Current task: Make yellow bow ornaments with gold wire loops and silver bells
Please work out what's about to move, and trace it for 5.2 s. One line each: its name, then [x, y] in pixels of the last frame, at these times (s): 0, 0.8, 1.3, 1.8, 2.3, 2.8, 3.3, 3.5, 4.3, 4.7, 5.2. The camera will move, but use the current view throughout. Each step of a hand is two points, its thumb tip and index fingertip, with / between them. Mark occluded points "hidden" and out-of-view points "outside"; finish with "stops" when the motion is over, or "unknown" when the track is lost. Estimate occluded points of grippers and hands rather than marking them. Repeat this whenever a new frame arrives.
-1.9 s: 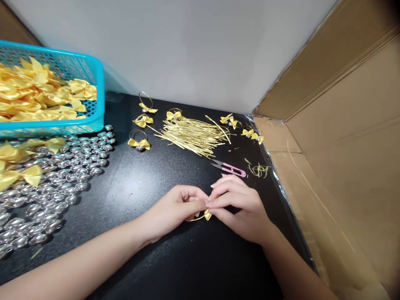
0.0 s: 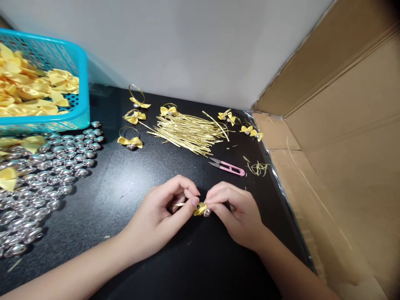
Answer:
yellow bow with silver bell and gold wire loop: [202, 209] [204, 209] [204, 213] [203, 207] [204, 206] [205, 206] [203, 208] [202, 208] [206, 203] [205, 201] [207, 205]
left hand: [197, 200]/[195, 203] [198, 202]/[201, 213] [196, 203]/[200, 213] [194, 199]/[198, 206] [186, 201]/[198, 206] [198, 202]/[201, 212] [198, 200]/[199, 214] [198, 201]/[197, 213] [196, 200]/[197, 204] [194, 197]/[195, 201] [197, 200]/[195, 206]
right hand: [209, 203]/[206, 214] [209, 202]/[208, 211] [207, 203]/[205, 210] [206, 198]/[207, 205] [208, 196]/[209, 202] [206, 199]/[204, 205] [205, 199]/[206, 203] [204, 199]/[205, 203] [199, 213]/[207, 201] [198, 212]/[212, 204] [201, 213]/[213, 202]

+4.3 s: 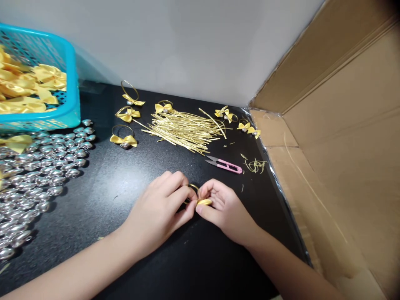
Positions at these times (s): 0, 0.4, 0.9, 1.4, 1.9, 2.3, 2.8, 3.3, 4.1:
yellow bow with silver bell and gold wire loop: [202, 202] [202, 200] [204, 203] [199, 209] [198, 207] [197, 204] [196, 203] [197, 203] [195, 206]
left hand: [193, 198]/[193, 203] [190, 196]/[191, 200] [193, 199]/[192, 205] [195, 201]/[192, 207] [194, 201]/[194, 209] [191, 195]/[192, 206] [191, 194]/[192, 203] [193, 195]/[190, 208] [200, 201]/[189, 217]
right hand: [195, 212]/[204, 200] [194, 211]/[209, 202] [197, 212]/[210, 201] [198, 212]/[205, 198] [199, 204]/[199, 199] [199, 199]/[203, 201] [198, 199]/[200, 201] stops

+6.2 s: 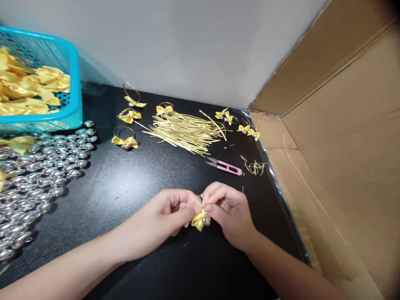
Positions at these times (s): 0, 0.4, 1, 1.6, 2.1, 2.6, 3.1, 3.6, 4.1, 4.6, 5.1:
yellow bow with silver bell and gold wire loop: [201, 218] [200, 202] [202, 204] [201, 203] [200, 204] [199, 207] [198, 215] [202, 208] [203, 212] [205, 215] [205, 215]
left hand: [205, 213]/[195, 225] [200, 197]/[191, 214] [199, 199]/[192, 215] [185, 181]/[186, 193] [193, 200]/[191, 208] [193, 207]/[191, 219] [191, 213]/[185, 225] [191, 212]/[184, 222] [191, 211]/[182, 221] [193, 211]/[184, 222] [196, 206]/[179, 224]
right hand: [203, 207]/[209, 212] [197, 212]/[203, 195] [198, 210]/[206, 206] [198, 207]/[208, 203] [196, 209]/[207, 206] [192, 215]/[202, 210] [195, 221]/[198, 210] [200, 214]/[206, 203] [202, 214]/[210, 202] [205, 218]/[208, 204] [202, 218]/[207, 208]

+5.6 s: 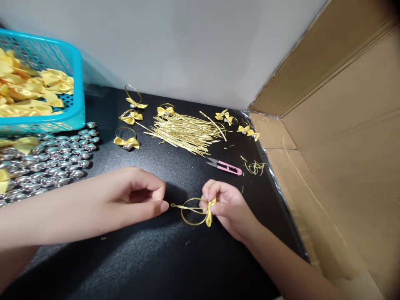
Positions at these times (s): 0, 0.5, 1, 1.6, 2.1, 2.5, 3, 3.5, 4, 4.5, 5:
yellow bow with silver bell and gold wire loop: [209, 212] [204, 211] [205, 207] [204, 209] [200, 212] [201, 206] [202, 200] [200, 196] [202, 197] [202, 200] [203, 205]
left hand: [164, 212]/[141, 219] [192, 209]/[197, 214] [174, 190]/[167, 195] [190, 208]/[203, 207] [197, 202]/[191, 219] [200, 204]/[194, 218] [198, 204]/[195, 213] [195, 202]/[194, 211] [193, 201]/[197, 205] [195, 203]/[195, 211] [195, 203]/[195, 210]
right hand: [207, 213]/[212, 204] [201, 212]/[205, 208] [205, 207]/[211, 201] [202, 209]/[207, 204] [198, 213]/[202, 208] [199, 206]/[204, 191] [204, 202]/[205, 205] [207, 198]/[205, 207] [204, 199]/[203, 202] [204, 202]/[202, 210] [208, 201]/[206, 211]

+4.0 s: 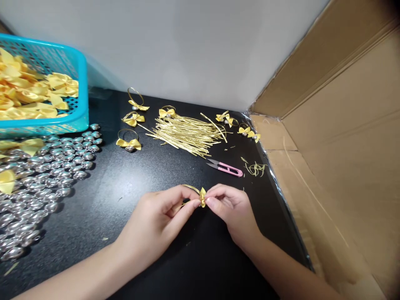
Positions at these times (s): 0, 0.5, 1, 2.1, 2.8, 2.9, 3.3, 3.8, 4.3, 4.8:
yellow bow with silver bell and gold wire loop: [202, 198] [203, 201] [203, 206] [204, 233] [203, 212] [203, 212] [203, 225] [200, 230] [198, 225] [197, 226]
left hand: [194, 202]/[198, 206] [196, 204]/[195, 212] [195, 204]/[196, 211] [201, 224]/[196, 239] [196, 211]/[196, 219] [197, 211]/[194, 219] [203, 216]/[196, 227] [205, 223]/[194, 233] [202, 215]/[193, 227] [203, 216]/[194, 225]
right hand: [205, 200]/[204, 203] [205, 203]/[203, 211] [209, 202]/[207, 212] [208, 231]/[228, 235] [199, 208]/[201, 211] [197, 209]/[204, 214] [198, 219]/[205, 224] [199, 223]/[204, 229] [197, 215]/[205, 222] [199, 214]/[206, 223]

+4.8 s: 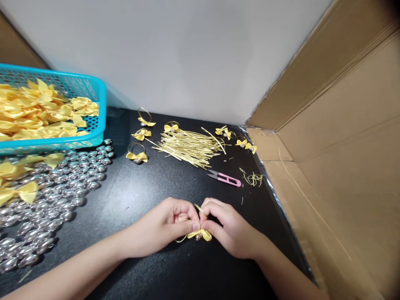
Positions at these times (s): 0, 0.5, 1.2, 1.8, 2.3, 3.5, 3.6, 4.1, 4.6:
left hand: [205, 224]/[196, 234] [203, 222]/[195, 234] [203, 219]/[194, 231] [203, 218]/[197, 230] [200, 208]/[193, 226] [202, 223]/[174, 232] [201, 221]/[173, 230] [196, 217]/[181, 234] [195, 229]/[193, 239]

